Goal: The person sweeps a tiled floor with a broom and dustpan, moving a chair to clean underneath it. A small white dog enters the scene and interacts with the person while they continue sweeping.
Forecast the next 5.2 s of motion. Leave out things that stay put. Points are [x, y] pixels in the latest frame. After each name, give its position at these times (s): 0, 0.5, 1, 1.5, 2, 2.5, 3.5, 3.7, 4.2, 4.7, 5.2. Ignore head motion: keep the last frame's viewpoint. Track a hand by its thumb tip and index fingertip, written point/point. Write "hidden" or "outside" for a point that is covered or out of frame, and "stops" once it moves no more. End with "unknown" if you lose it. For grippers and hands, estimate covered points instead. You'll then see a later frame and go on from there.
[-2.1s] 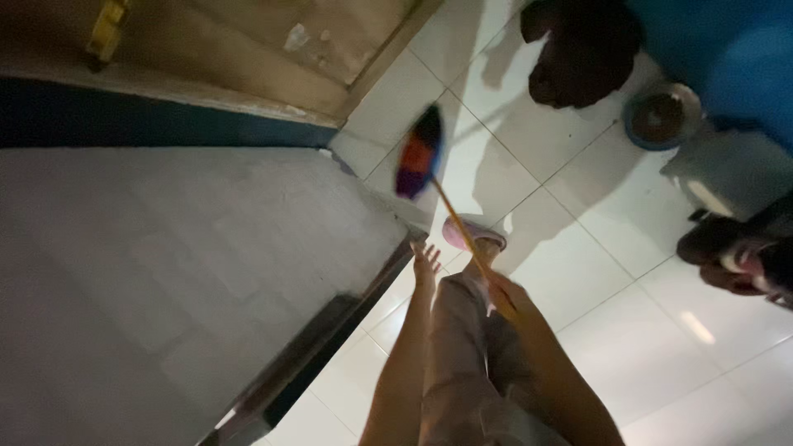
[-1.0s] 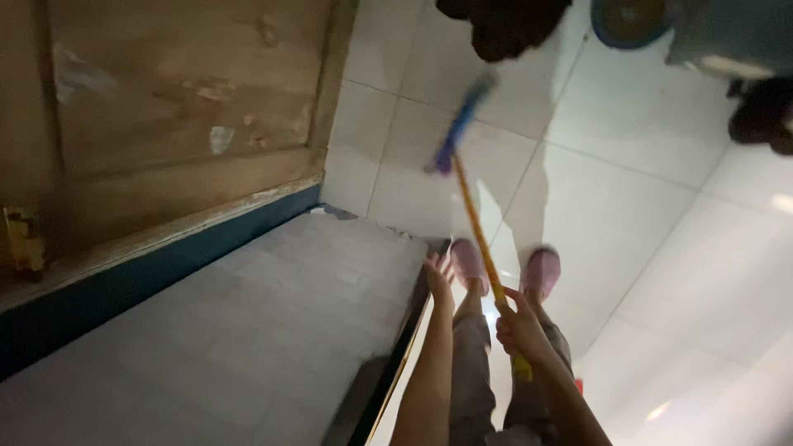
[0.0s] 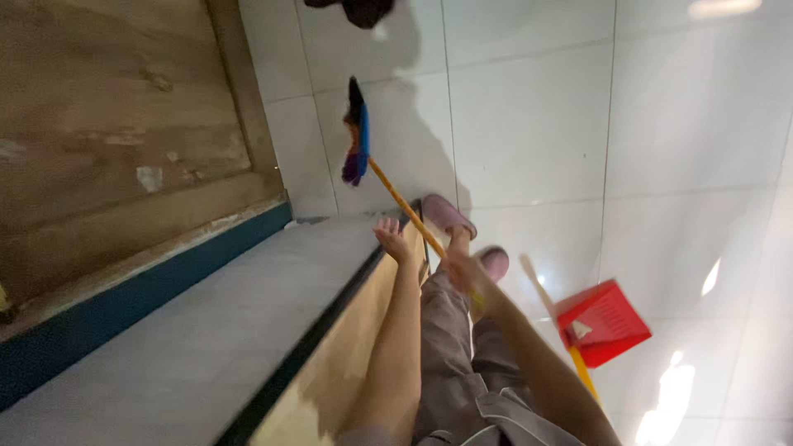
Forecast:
broom with multicolored bristles and yellow handle: [396, 196] [547, 231] [585, 254] [456, 113] [555, 145] [493, 79] [445, 80] [546, 108] [587, 111] [509, 143] [667, 228]
left hand: [376, 222]/[379, 211] [413, 244]/[417, 230] [404, 239]/[410, 228] [419, 213]/[426, 202] [400, 175]/[411, 172] [428, 164]/[438, 162] [373, 172]/[387, 170] [387, 163]/[401, 162] [435, 156]/[444, 157] [451, 176]/[456, 175] [454, 213]/[460, 205]
right hand: [474, 274]/[470, 269] [555, 327]/[552, 310] [595, 337]/[601, 324] [491, 194]/[487, 176] [543, 231]/[548, 220] [516, 169]/[507, 162] [485, 170]/[483, 147] [537, 191]/[541, 186] [585, 190]/[576, 182] [521, 246]/[513, 233] [643, 321]/[644, 309]

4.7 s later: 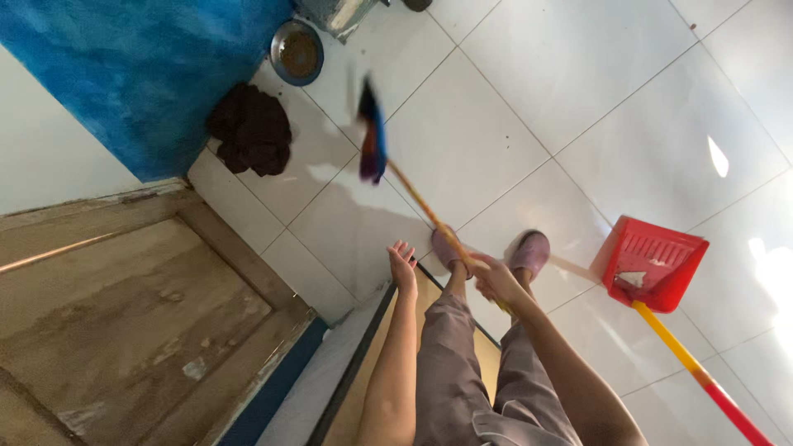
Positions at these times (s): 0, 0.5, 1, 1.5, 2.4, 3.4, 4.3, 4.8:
broom with multicolored bristles and yellow handle: [414, 195] [596, 174] [550, 254] [556, 267] [771, 264] outside outside outside
red dustpan with long yellow and red handle: [639, 290] [639, 290] [639, 290] [639, 290] [639, 290] [591, 288] [593, 144] [590, 114]
left hand: [387, 245]/[399, 237] [404, 273]/[414, 259] [430, 289]/[437, 275] [462, 321]/[469, 304] [765, 385]/[740, 383] [631, 391]/[625, 392] [636, 233]/[633, 237] [639, 201]/[635, 203]
right hand: [474, 267]/[466, 258] [634, 268]/[633, 255] [583, 295]/[573, 281] [636, 346]/[626, 328] outside outside outside outside

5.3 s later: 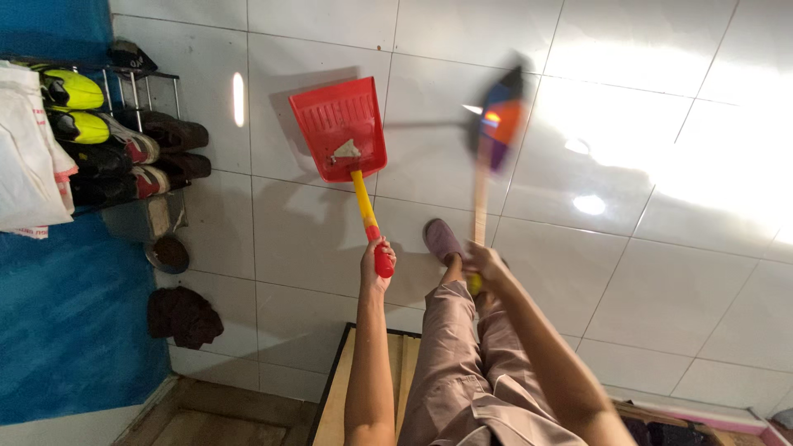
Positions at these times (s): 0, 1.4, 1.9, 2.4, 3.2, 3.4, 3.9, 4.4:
broom with multicolored bristles and yellow handle: [481, 186] outside outside outside [263, 19] [292, 16] [281, 73] [237, 92]
red dustpan with long yellow and red handle: [352, 161] [367, 59] [368, 119] [357, 145] [299, 154] [308, 167] [314, 186] [310, 188]
left hand: [380, 237]/[382, 239] [425, 103]/[428, 103] [426, 161]/[429, 163] [402, 188]/[407, 187] [333, 217]/[340, 215] [331, 232]/[339, 229] [338, 247]/[346, 244] [335, 248]/[345, 244]
right hand: [477, 237]/[472, 241] [529, 2]/[539, 12] outside outside [318, 26]/[299, 2] outside [352, 64]/[341, 48] [308, 100]/[302, 89]

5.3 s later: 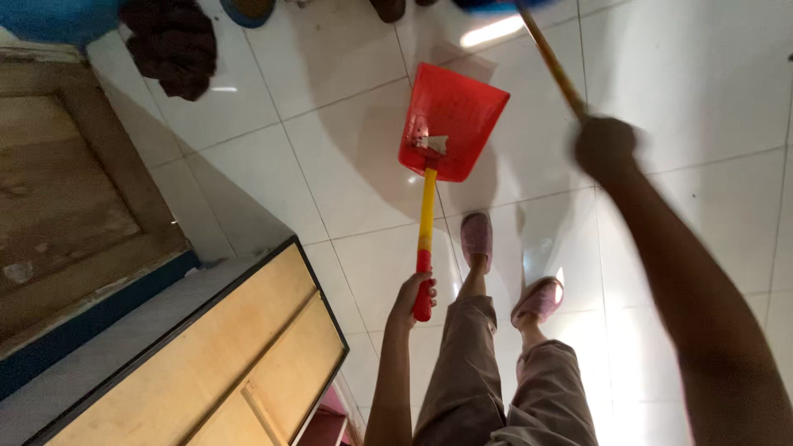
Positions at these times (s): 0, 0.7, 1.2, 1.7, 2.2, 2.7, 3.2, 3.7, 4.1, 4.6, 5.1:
broom with multicolored bristles and yellow handle: [550, 59] [591, 125] [518, 167] [497, 227] [626, 273] [669, 142] [681, 148] [767, 240] [707, 266] [619, 250] [692, 224]
red dustpan with long yellow and red handle: [435, 154] [418, 175] [407, 234] [427, 278] [468, 275] [522, 234] [555, 224] [570, 220] [563, 245] [520, 263] [524, 262]
left hand: [430, 274]/[432, 271] [404, 297]/[408, 292] [402, 330]/[409, 324] [418, 378]/[426, 368] [444, 364]/[451, 358] [475, 328]/[479, 324] [495, 323]/[494, 317] [497, 328]/[494, 318] [487, 329]/[484, 322] [458, 332]/[452, 327] [461, 315]/[458, 316]
right hand: [581, 132]/[589, 131] [642, 237]/[649, 213] [560, 240]/[552, 244] [538, 308]/[528, 301] [642, 364]/[632, 346] [639, 216]/[627, 225] [640, 251]/[623, 250] [703, 274]/[687, 271] [634, 359]/[622, 366] [593, 330]/[581, 324] [636, 297]/[627, 283]

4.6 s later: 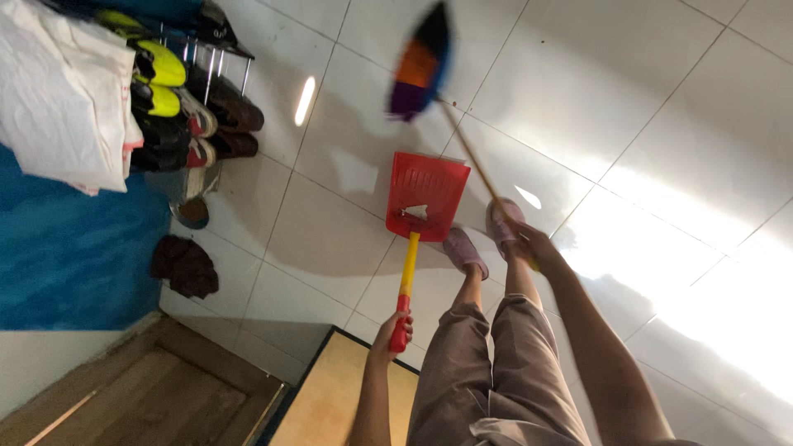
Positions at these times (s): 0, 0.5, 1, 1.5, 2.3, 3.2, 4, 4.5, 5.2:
broom with multicolored bristles and yellow handle: [466, 149] [479, 85] [497, 172] [488, 168] [525, 186] [509, 199] [484, 301] [507, 281] [448, 238]
red dustpan with long yellow and red handle: [418, 221] [422, 214] [423, 207] [418, 210] [413, 197] [405, 240] [411, 246] [403, 262] [411, 284]
left hand: [406, 310]/[408, 309] [402, 295]/[407, 297] [398, 281]/[408, 283] [383, 288]/[392, 287] [378, 248]/[388, 250] [376, 342]/[386, 338] [383, 319]/[391, 318] [376, 336]/[384, 334] [384, 371]/[395, 365]
right hand: [512, 222]/[501, 225] [509, 170]/[496, 166] [524, 286]/[508, 295] [524, 252]/[513, 250] [562, 255]/[570, 237] [602, 256]/[575, 228] [566, 373]/[556, 349] [537, 342]/[538, 323] [496, 297]/[495, 279]

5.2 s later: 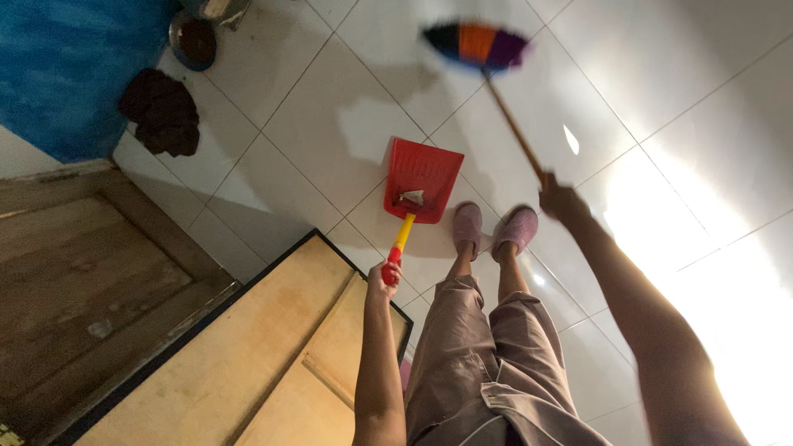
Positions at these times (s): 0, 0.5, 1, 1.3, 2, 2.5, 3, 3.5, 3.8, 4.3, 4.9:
broom with multicolored bristles and yellow handle: [511, 121] [542, 154] [506, 238] [618, 172] outside outside outside outside outside outside outside
red dustpan with long yellow and red handle: [414, 203] [405, 200] [418, 200] [469, 157] [556, 107] [599, 91] stops
left hand: [386, 253]/[397, 252] [380, 258]/[389, 261] [397, 250]/[407, 254] [463, 188]/[473, 191] [574, 107]/[579, 107] outside outside outside outside outside outside
right hand: [538, 197]/[543, 179] [599, 241]/[606, 224] [568, 333]/[562, 298] [609, 304]/[623, 279] outside outside outside outside outside outside outside

